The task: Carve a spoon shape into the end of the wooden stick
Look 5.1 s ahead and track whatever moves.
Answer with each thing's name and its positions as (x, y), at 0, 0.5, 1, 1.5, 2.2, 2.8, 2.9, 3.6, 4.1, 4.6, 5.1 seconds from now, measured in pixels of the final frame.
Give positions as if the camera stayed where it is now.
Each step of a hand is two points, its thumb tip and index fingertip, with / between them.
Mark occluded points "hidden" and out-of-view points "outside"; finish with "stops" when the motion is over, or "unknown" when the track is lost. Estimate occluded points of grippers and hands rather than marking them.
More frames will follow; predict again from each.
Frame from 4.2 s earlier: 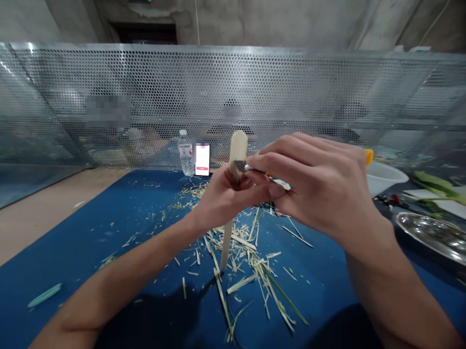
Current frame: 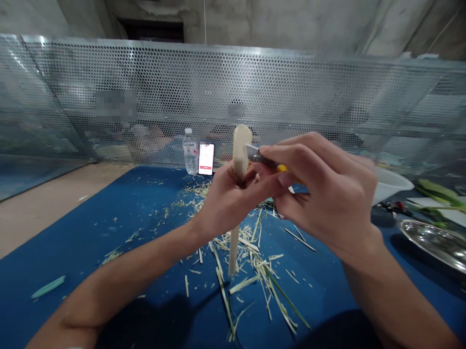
pale wooden stick: (237, 197) (240, 195) (240, 190) (237, 192) (241, 190) (245, 194) (246, 194) (242, 193) (248, 192) (247, 188) (244, 187)
yellow utility knife: (300, 170) (300, 174) (303, 171) (298, 173) (301, 170) (305, 174) (306, 174) (322, 161) (301, 167) (304, 164) (306, 164)
left hand: (290, 187)/(248, 196) (289, 187)/(252, 195) (249, 147)/(246, 168) (248, 143)/(244, 169) (274, 162)/(258, 172) (272, 167)/(265, 177) (274, 166)/(265, 177) (269, 170)/(259, 174) (276, 188)/(260, 181) (260, 178)/(256, 176) (260, 163)/(256, 168)
right hand: (272, 167)/(260, 168) (273, 171)/(263, 174) (271, 160)/(265, 159) (265, 167)/(261, 167) (273, 164)/(265, 167) (276, 168)/(268, 172) (277, 167)/(269, 171) (279, 152)/(287, 136) (269, 161)/(292, 175) (271, 158)/(276, 161) (269, 155)/(288, 169)

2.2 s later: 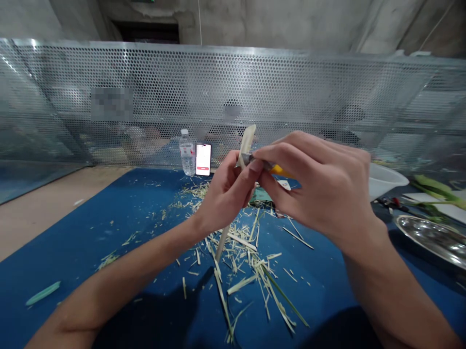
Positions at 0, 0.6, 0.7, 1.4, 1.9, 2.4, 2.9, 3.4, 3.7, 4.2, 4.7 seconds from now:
yellow utility knife: (293, 170) (296, 174) (298, 173) (312, 161) (293, 167) (296, 163) (298, 163) (288, 167) (287, 172) (288, 169) (292, 167)
left hand: (266, 162)/(251, 173) (264, 167)/(258, 177) (266, 167)/(258, 177) (262, 170)/(252, 174) (270, 188)/(254, 182) (255, 179)/(250, 177) (254, 163)/(250, 168) (249, 163)/(247, 170) (260, 175)/(250, 173) (275, 182)/(251, 188) (275, 179)/(247, 191)
right hand: (265, 164)/(258, 168) (268, 168)/(261, 172) (269, 167)/(262, 172) (270, 152)/(278, 136) (261, 161)/(284, 174) (264, 158)/(268, 161) (262, 155)/(281, 169) (261, 167)/(263, 161) (257, 173)/(255, 168) (261, 171)/(261, 168) (261, 163)/(261, 169)

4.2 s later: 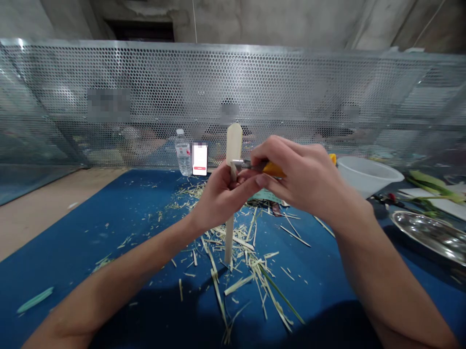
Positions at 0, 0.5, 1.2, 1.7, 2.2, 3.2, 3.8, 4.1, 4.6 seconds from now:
yellow utility knife: (280, 168) (285, 166) (290, 164) (292, 166) (294, 168) (282, 169) (279, 168) (277, 168) (285, 168)
left hand: (267, 181)/(244, 188) (268, 179)/(239, 191) (246, 161)/(241, 174) (247, 174)/(251, 174) (247, 165)/(248, 179) (240, 154)/(250, 169) (240, 154)/(248, 172) (239, 155)/(255, 162) (246, 156)/(250, 175)
right hand: (253, 171)/(253, 167) (253, 162)/(254, 169) (257, 165)/(264, 158) (257, 167)/(259, 166) (254, 164)/(259, 171) (244, 161)/(244, 167) (248, 159)/(246, 164) (247, 158)/(247, 163) (252, 163)/(252, 165)

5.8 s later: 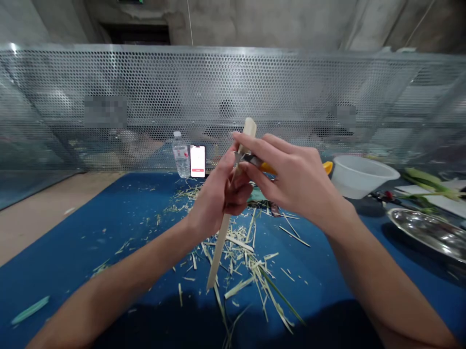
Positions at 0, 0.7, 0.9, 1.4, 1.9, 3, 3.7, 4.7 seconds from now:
pale wooden stick: (230, 201) (232, 202) (231, 201) (234, 200) (238, 190) (235, 188) (232, 193) (228, 200)
yellow utility knife: (281, 167) (282, 159) (288, 160) (286, 158) (280, 160) (287, 162) (279, 168) (280, 166)
left hand: (239, 150)/(254, 150) (245, 154)/(244, 183) (237, 152)/(238, 183) (241, 154)/(240, 185) (250, 167)/(249, 141) (247, 166)/(254, 146) (249, 163)/(251, 176) (249, 161)/(253, 172)
right hand: (250, 162)/(234, 137) (254, 154)/(249, 127) (256, 159)/(257, 146) (257, 155)/(259, 150) (249, 158)/(253, 160) (257, 159)/(263, 167) (253, 167)/(246, 161) (249, 166)/(244, 166)

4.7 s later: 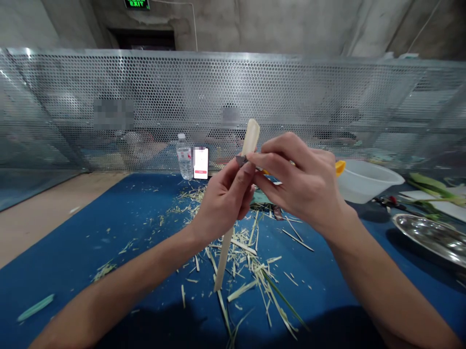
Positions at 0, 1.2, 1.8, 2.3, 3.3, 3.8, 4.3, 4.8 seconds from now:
pale wooden stick: (235, 202) (240, 199) (237, 203) (237, 195) (229, 205) (225, 210) (215, 218) (220, 210)
yellow utility knife: (287, 169) (287, 169) (277, 172) (283, 172) (295, 165) (293, 165) (294, 167) (287, 166)
left hand: (257, 164)/(260, 175) (257, 166)/(254, 186) (246, 158)/(250, 176) (253, 163)/(248, 179) (255, 165)/(250, 183) (255, 163)/(248, 180) (256, 172)/(246, 188) (256, 165)/(243, 183)

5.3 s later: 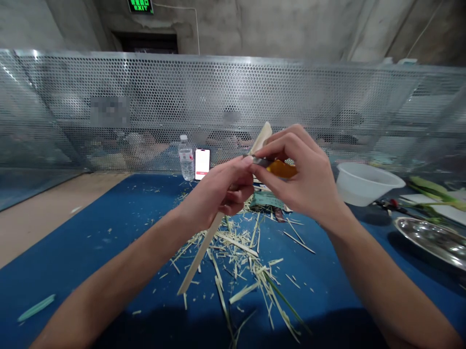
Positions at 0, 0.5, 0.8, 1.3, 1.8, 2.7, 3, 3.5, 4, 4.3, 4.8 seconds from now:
yellow utility knife: (284, 169) (287, 166) (281, 167) (280, 169) (273, 175) (280, 171) stops
left hand: (257, 155)/(242, 182) (255, 166)/(258, 166) (257, 168)/(261, 172) (253, 170)/(252, 180) (255, 170)/(254, 181) (255, 163)/(248, 177) (256, 163)/(251, 178) (258, 165)/(257, 183) (259, 165)/(260, 178) (257, 164)/(257, 181) (257, 163)/(255, 178)
right hand: (256, 166)/(259, 163) (271, 159)/(267, 160) (265, 160)/(264, 165) (260, 162)/(260, 169) (262, 155)/(267, 165) (263, 163)/(260, 168) (261, 164)/(261, 170) (261, 160)/(261, 171) stops

